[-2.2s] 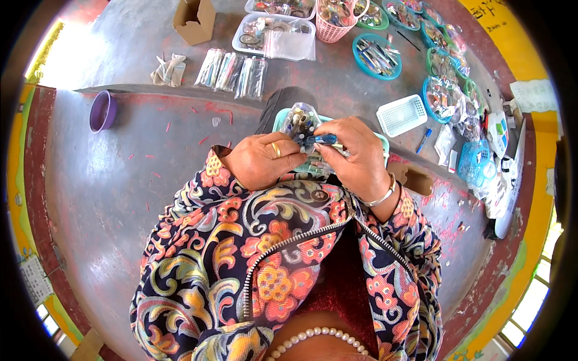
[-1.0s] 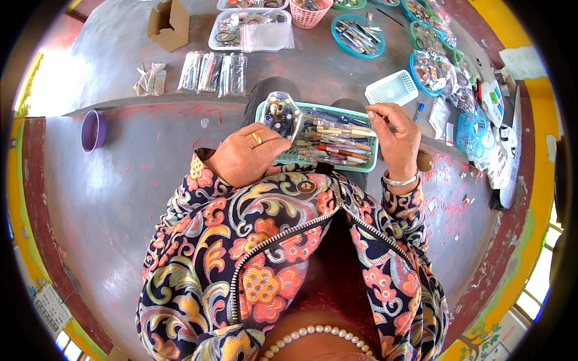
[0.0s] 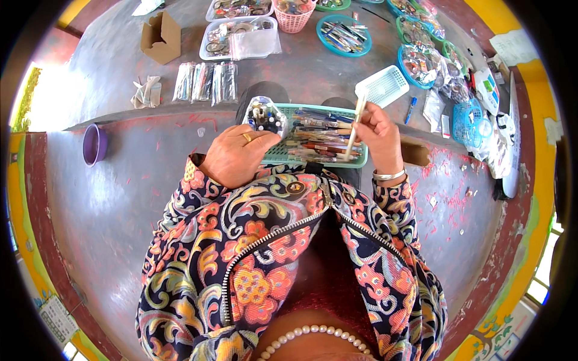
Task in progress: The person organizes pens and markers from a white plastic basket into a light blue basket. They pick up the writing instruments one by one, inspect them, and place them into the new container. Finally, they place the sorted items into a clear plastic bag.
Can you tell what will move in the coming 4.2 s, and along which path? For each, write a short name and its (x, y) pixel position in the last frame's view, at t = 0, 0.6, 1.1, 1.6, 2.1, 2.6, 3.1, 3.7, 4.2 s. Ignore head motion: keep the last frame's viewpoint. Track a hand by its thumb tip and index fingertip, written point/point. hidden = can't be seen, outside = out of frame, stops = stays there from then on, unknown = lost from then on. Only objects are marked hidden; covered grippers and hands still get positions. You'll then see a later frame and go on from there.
cream pen: (356, 125) (366, 119) (312, 108) hidden hidden hidden hidden hidden hidden
patterned pen with pale yellow grip: hidden hidden hidden hidden hidden hidden (371, 110) (363, 105) (287, 113)
left hand: (264, 161)/(276, 138) (264, 162)/(277, 138) (265, 162)/(276, 142) (265, 166)/(276, 145) (262, 163)/(272, 148) (257, 155)/(269, 146) (258, 151)/(270, 147) (259, 152)/(271, 146) (260, 157)/(271, 148)
right hand: (355, 125)/(357, 106) (376, 111)/(383, 93) (316, 113)/(344, 74) (281, 133)/(270, 122) (350, 113)/(347, 104) (336, 128)/(335, 120) (382, 103)/(385, 86) (383, 99)/(389, 88) (296, 112)/(310, 82)

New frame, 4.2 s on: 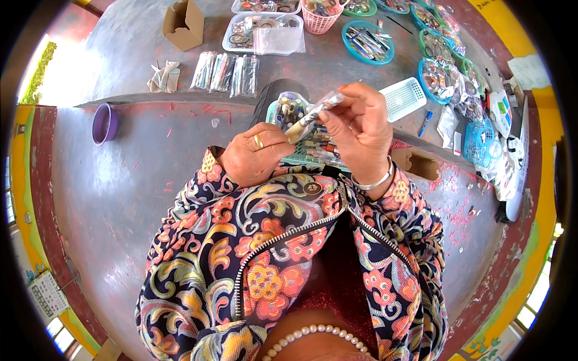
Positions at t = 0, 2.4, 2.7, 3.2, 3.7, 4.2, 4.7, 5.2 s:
clear plastic bag of pens: (292, 112) (291, 117) (290, 117) (293, 117) (292, 115) (288, 114) (288, 118) (289, 127)
clear pen with peach grip: hidden (384, 122) (381, 121) (355, 108) (305, 123) hidden hidden hidden
left hand: (278, 156)/(291, 148) (277, 149)/(290, 146) (276, 151)/(289, 146) (279, 158)/(290, 148) (281, 162)/(290, 150) (280, 164)/(290, 150) (280, 157)/(289, 149) (283, 153)/(259, 100)
right hand: (321, 115)/(340, 88) (407, 120)/(404, 116) (405, 120)/(401, 116) (400, 108)/(396, 95) (319, 122)/(320, 107) (306, 136)/(292, 125) (302, 150)/(303, 80) (294, 149)/(288, 109)

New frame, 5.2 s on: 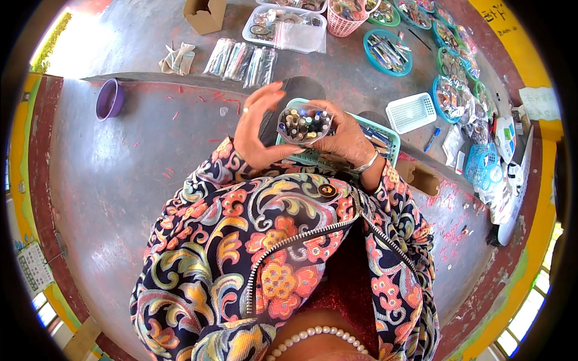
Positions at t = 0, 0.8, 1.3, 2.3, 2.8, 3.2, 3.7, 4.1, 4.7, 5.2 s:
clear plastic bag of pens: (304, 125) (305, 124) (309, 122) (299, 129) (296, 127) (295, 127) (298, 126) (305, 131) (311, 134) (312, 134)
clear pen with peach grip: hidden hidden hidden (350, 148) (393, 142) (395, 141) (398, 139) (394, 132) (358, 131) (362, 137)
left hand: (296, 149)/(281, 93) (304, 144)/(301, 107) (309, 142)/(305, 105) (304, 146)/(304, 115) (301, 146)/(300, 113) (301, 145)/(296, 111) (301, 145)/(298, 112) (308, 149)/(307, 118) (312, 154)/(311, 121) (313, 153)/(312, 121)
right hand: (307, 147)/(306, 106) (312, 141)/(311, 114) (317, 137)/(317, 110) (368, 154)/(366, 146) (390, 149)/(389, 140) (402, 140)/(399, 133) (405, 140)/(404, 132) (393, 139)/(398, 122) (347, 140)/(350, 128) (351, 146)/(355, 132)

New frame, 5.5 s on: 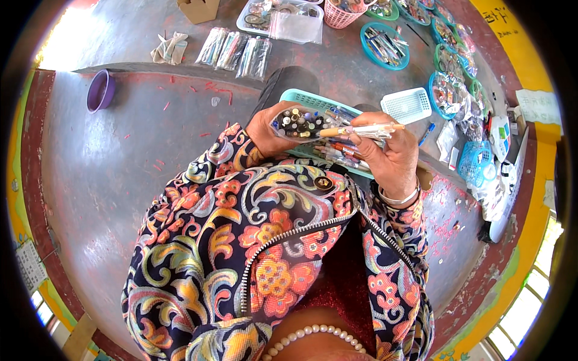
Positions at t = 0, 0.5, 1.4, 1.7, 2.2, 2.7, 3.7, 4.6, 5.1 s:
clear pen with peach grip: (361, 130) (343, 133) hidden hidden hidden hidden hidden hidden hidden
dark blue pen: hidden hidden hidden hidden hidden (350, 120) (390, 125) (345, 128) (323, 134)
left hand: (306, 143)/(306, 111) (305, 146)/(305, 112) (307, 144)/(307, 110) (305, 145)/(307, 110) (302, 137)/(298, 101) (300, 136)/(297, 101) (301, 136)/(296, 102) (305, 145)/(305, 105) (306, 146)/(305, 103)
right hand: (351, 138)/(356, 127) (336, 139)/(340, 128) (330, 144)/(329, 133) (325, 145)/(325, 134) (351, 132)/(349, 116) (368, 132)/(370, 122) (403, 125)/(398, 117) (347, 136)/(369, 104) (321, 137)/(322, 125)

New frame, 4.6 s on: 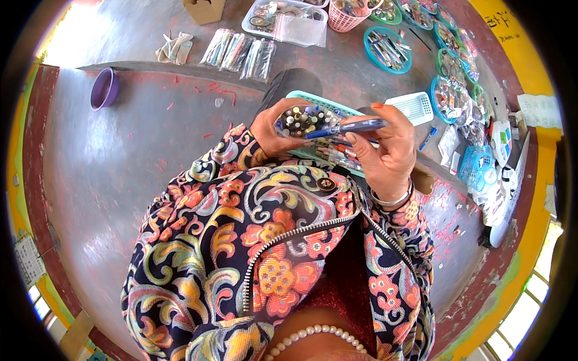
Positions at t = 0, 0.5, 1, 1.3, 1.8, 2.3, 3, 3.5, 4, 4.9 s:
dark blue pen: (347, 128) (324, 134) hidden hidden hidden hidden hidden hidden hidden hidden
orange pen: hidden hidden hidden hidden (348, 152) (363, 148) (395, 142) (391, 130) (365, 131) (334, 144)
right hand: (348, 136)/(370, 105) (322, 138)/(323, 126) (318, 144)/(309, 131) (348, 130)/(348, 101) (354, 161)/(356, 150) (362, 157)/(366, 149) (411, 139)/(406, 130) (423, 131)/(417, 117) (383, 138)/(392, 118) (338, 151)/(336, 136)

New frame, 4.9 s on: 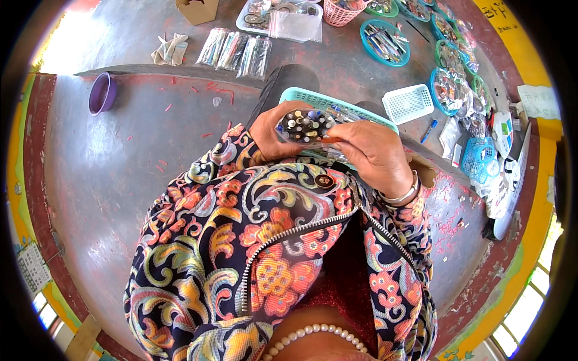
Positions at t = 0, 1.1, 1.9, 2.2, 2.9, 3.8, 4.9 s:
orange pen: (331, 140) (327, 138) (320, 133) hidden hidden hidden hidden
left hand: (308, 148)/(310, 111) (306, 145)/(308, 109) (306, 142)/(305, 104) (303, 143)/(300, 97) (302, 146)/(303, 98) (298, 139)/(299, 99) (298, 139)/(301, 100)
right hand: (336, 147)/(333, 131) (339, 141)/(342, 135) (334, 143)/(331, 131) (330, 144)/(324, 131) (320, 148)/(309, 133) (373, 133)/(373, 122) (387, 135)/(379, 129)

